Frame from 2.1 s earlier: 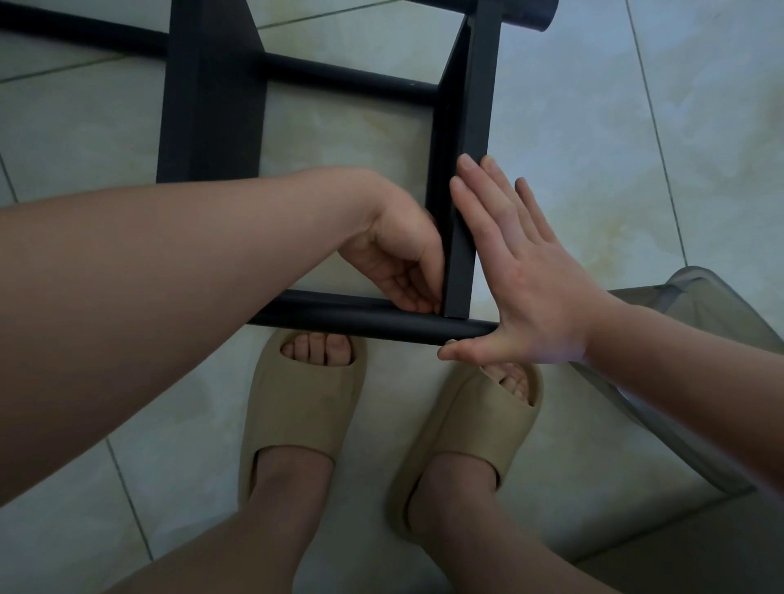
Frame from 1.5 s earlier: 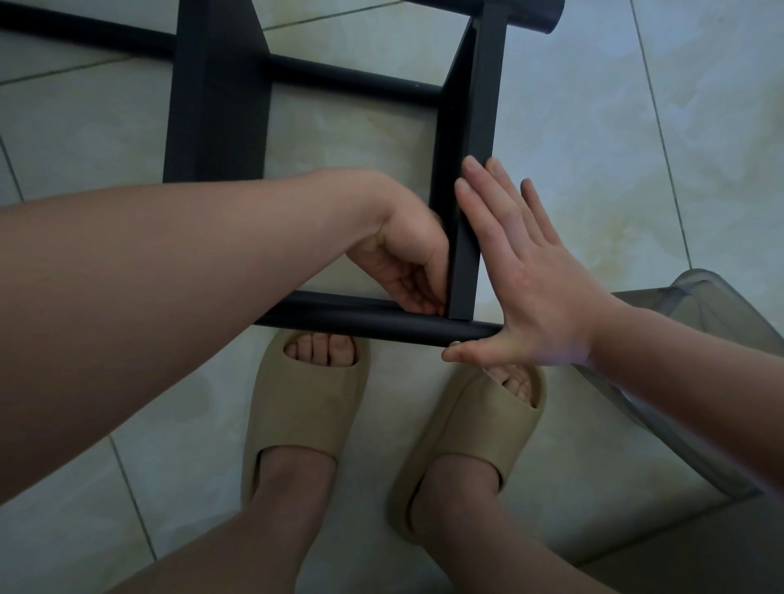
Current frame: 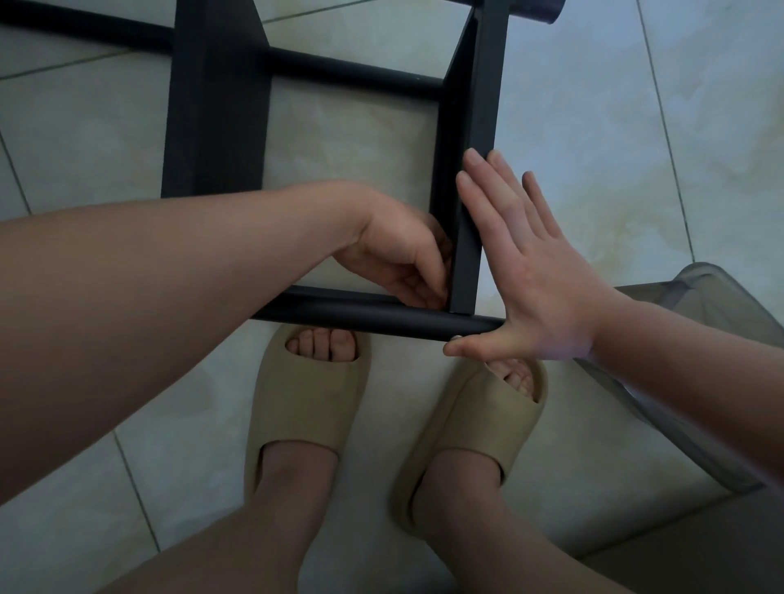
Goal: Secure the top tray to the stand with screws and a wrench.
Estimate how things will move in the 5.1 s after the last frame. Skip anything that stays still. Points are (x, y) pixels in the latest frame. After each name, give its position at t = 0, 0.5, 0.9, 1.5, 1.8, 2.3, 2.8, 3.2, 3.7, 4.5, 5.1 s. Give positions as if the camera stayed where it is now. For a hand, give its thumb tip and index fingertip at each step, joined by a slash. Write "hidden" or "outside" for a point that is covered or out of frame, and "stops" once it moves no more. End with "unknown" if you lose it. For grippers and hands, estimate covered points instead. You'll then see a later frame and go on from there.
left hand: (443, 300)/(463, 304) (442, 301)/(460, 301) (447, 295)/(458, 299) (443, 297)/(449, 297) stops

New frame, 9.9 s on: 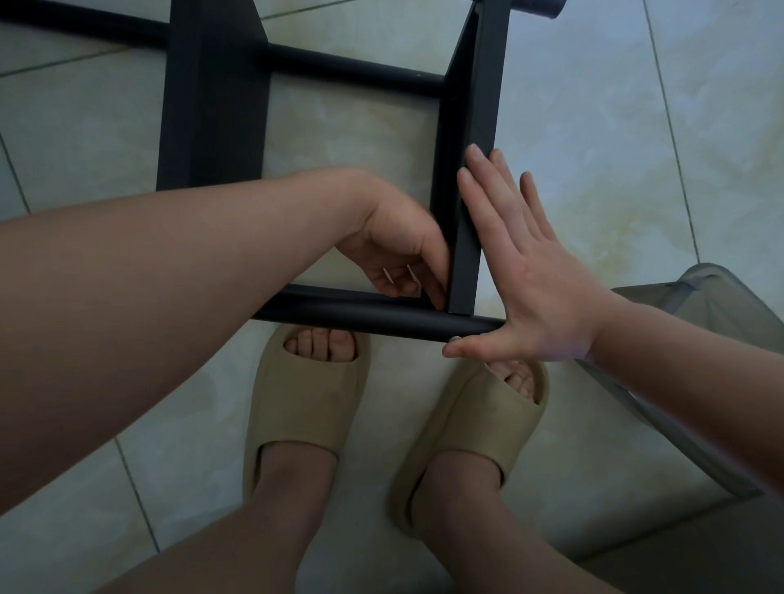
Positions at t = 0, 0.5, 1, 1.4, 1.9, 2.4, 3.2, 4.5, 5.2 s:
black three-tier stand: (222, 156) (222, 155) (221, 155) (222, 155) (221, 155) (222, 153) (235, 85) (205, 170) (188, 113)
left hand: (442, 301)/(451, 304) (437, 301)/(450, 300) (440, 305)/(449, 310) (439, 303)/(447, 303) (437, 304)/(445, 301) (437, 304)/(450, 303) (366, 255)/(361, 217) outside outside
right hand: (433, 334)/(461, 170) (432, 334)/(463, 170) (431, 333)/(460, 171) (431, 333)/(462, 171) (431, 333)/(462, 171) (432, 334)/(460, 172) (517, 335)/(512, 173) outside outside

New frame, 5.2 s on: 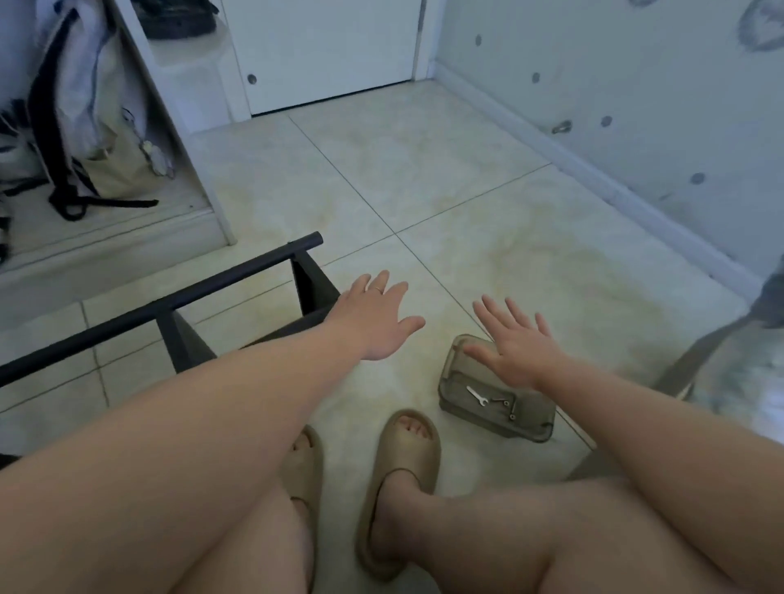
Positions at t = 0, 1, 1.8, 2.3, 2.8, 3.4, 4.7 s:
black three-tier stand: (190, 355) (190, 355) (190, 355) (204, 361) (209, 372) stops
silver screw: hidden hidden (417, 323) (350, 296) (345, 310) (342, 309) (335, 321)
left hand: (420, 314)/(402, 277) (453, 374)/(445, 383) (361, 335)/(351, 346) (310, 284)/(309, 303) (341, 292)/(331, 310) (338, 293)/(332, 312) (329, 291)/(331, 309)
right hand: (464, 343)/(476, 299) (499, 398)/(501, 396) (422, 311)/(419, 312) (364, 294)/(360, 295) (355, 311)/(358, 308) (354, 314)/(355, 310) (342, 320)/(348, 318)

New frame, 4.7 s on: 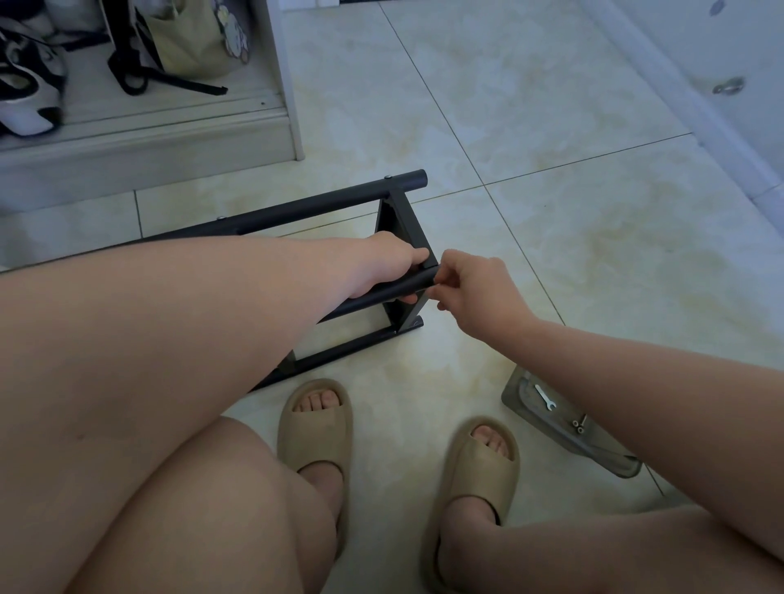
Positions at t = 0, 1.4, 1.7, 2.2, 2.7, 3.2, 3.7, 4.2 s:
silver screw: (428, 290) (438, 294) (430, 299) (445, 291) hidden hidden hidden hidden
left hand: (426, 250)/(421, 271) (432, 260)/(424, 281) (432, 262)/(424, 283) (432, 258)/(424, 279) (433, 260)/(426, 280) (435, 259)/(428, 280) (418, 266)/(426, 283) (428, 265)/(427, 279)
right hand: (435, 290)/(446, 291) (451, 294)/(440, 297) (436, 301)/(440, 302) (453, 304)/(462, 306) (441, 293)/(454, 297) (447, 296)/(453, 299) (441, 290)/(452, 300) (440, 295)/(463, 297)

